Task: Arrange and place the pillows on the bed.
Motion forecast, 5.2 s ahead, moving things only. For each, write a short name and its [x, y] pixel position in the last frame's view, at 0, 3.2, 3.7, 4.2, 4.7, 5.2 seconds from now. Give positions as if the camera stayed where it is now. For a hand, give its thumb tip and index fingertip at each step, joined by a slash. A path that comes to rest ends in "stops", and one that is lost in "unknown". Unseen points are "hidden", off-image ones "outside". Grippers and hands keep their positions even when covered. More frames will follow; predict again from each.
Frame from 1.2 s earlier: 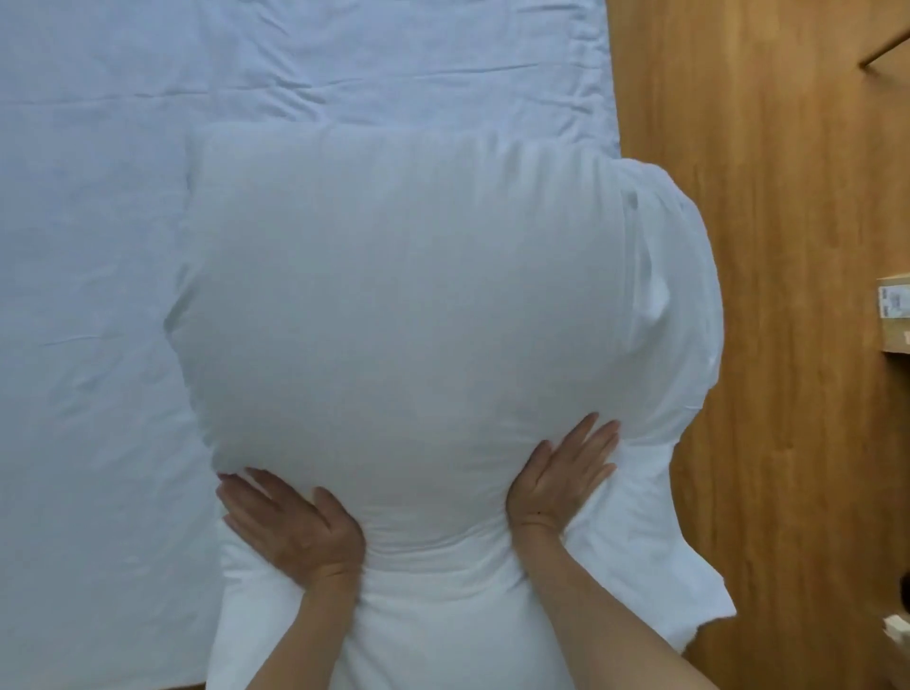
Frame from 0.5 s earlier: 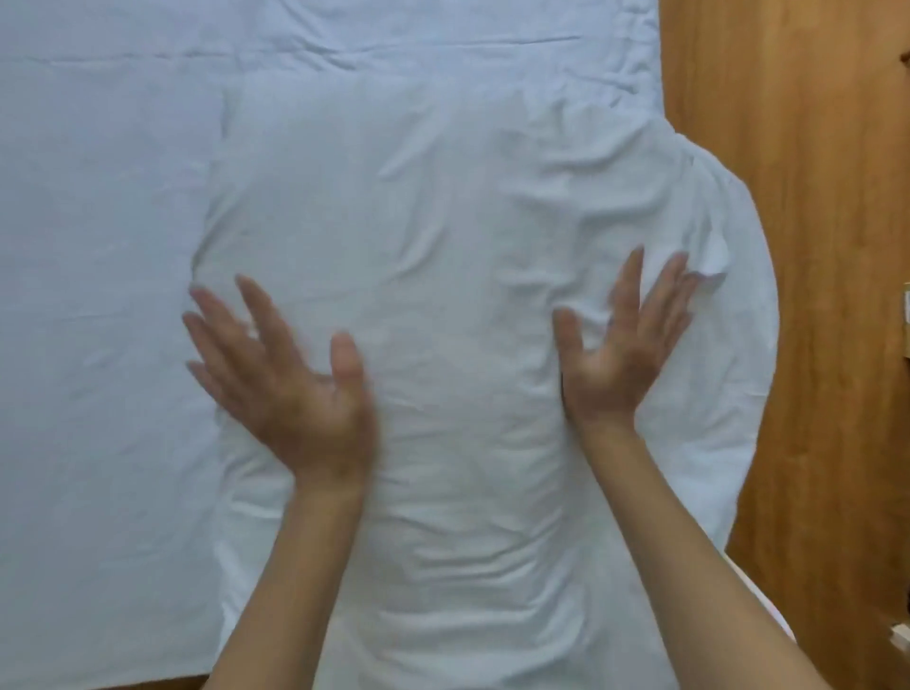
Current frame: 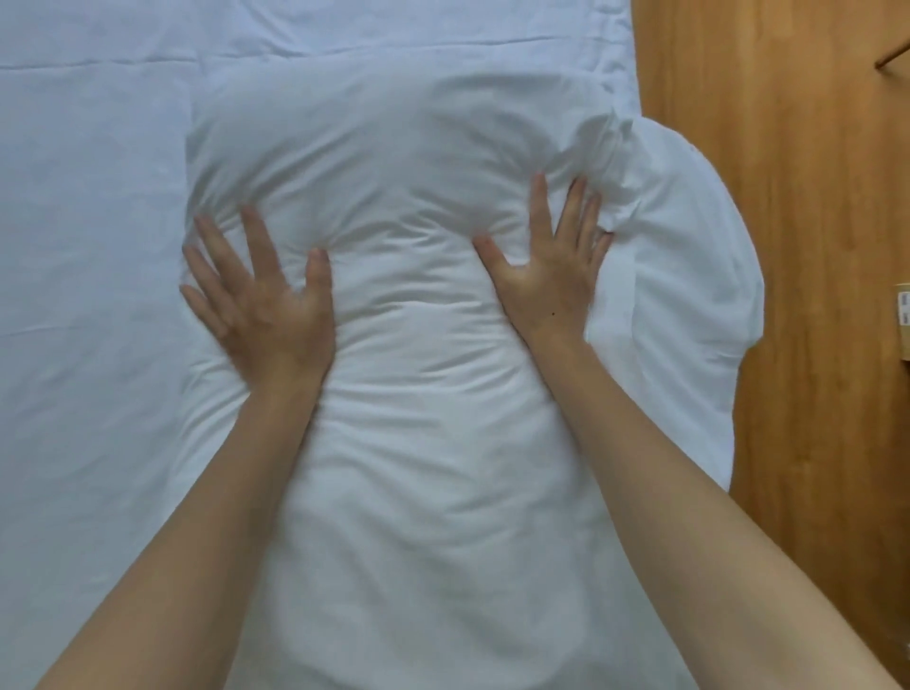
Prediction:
folded white duvet: [455, 384] hidden hidden outside outside outside

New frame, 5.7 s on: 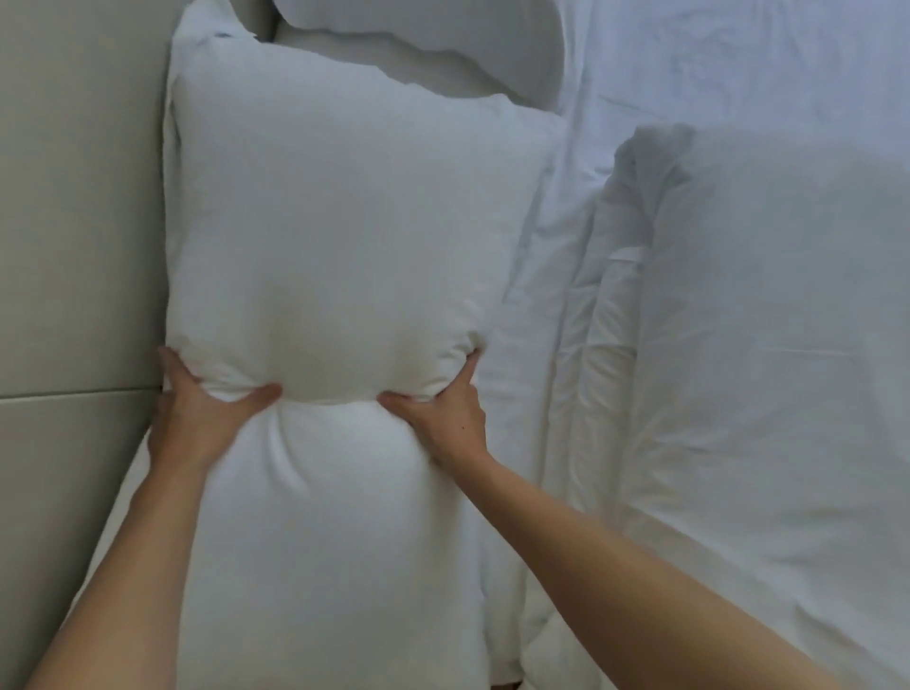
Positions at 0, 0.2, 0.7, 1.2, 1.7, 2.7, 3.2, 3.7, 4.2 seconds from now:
white pillow: [327, 391] [329, 388] [338, 434] hidden outside [817, 356] stops
white pillow: [448, 31] [448, 31] [448, 31] [448, 31] [448, 31] [448, 31] [448, 31] outside outside
left hand: [281, 385]/[158, 345] [273, 381]/[185, 351] [207, 409]/[88, 361] unknown
right hand: [377, 396]/[475, 341] [386, 390]/[471, 334] [506, 407]/[513, 339] unknown

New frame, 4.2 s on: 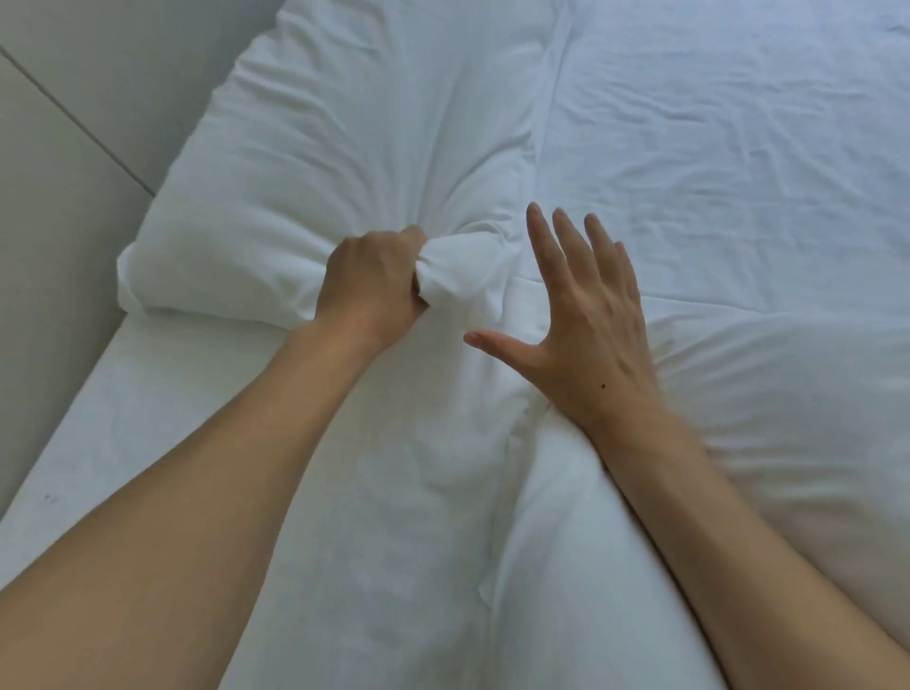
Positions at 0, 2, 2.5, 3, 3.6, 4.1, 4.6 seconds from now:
folded white duvet: [725, 519] [725, 519] [725, 519] [725, 519] [725, 519] [725, 519] outside
white pillow: [355, 142] [281, 595] hidden hidden hidden hidden hidden
left hand: [426, 264]/[410, 255] outside unknown
right hand: [468, 330]/[537, 206] [234, 606]/[320, 486] unknown

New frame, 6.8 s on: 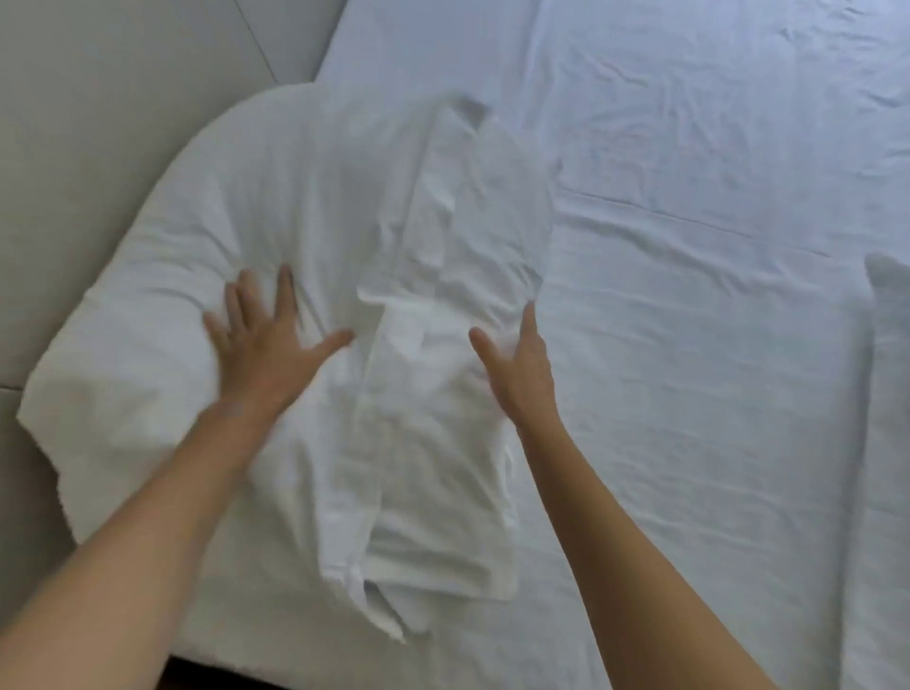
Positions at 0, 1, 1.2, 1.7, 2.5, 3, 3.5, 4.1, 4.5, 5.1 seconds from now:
folded white duvet: [306, 356] [320, 323] stops
white pillow: [884, 484] [884, 484] [884, 484] outside [739, 424] [308, 347] [258, 329] stops
left hand: [347, 321]/[279, 270] outside/[645, 616] outside/[899, 685] outside outside outside [664, 574]/[605, 454] outside outside outside
right hand: [468, 332]/[528, 301] outside outside outside unknown

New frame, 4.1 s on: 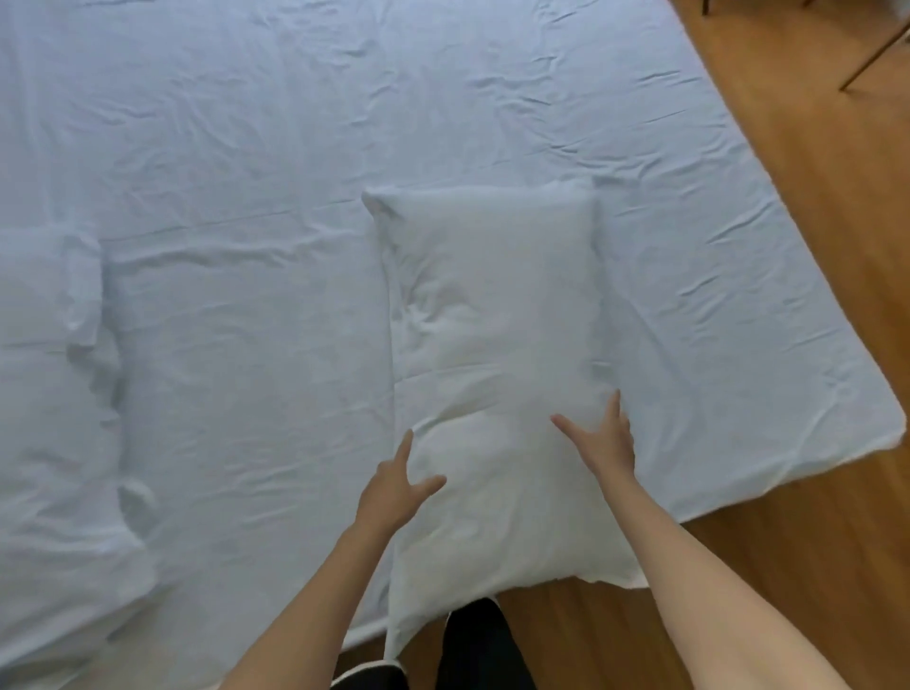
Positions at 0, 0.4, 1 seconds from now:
white pillow: [500, 391] [505, 393] [191, 492]
left hand: [447, 475]/[407, 427] [481, 452]/[439, 396] [38, 576]/[23, 458]
right hand: [550, 412]/[619, 391] [541, 415]/[559, 400] [251, 461]/[276, 409]

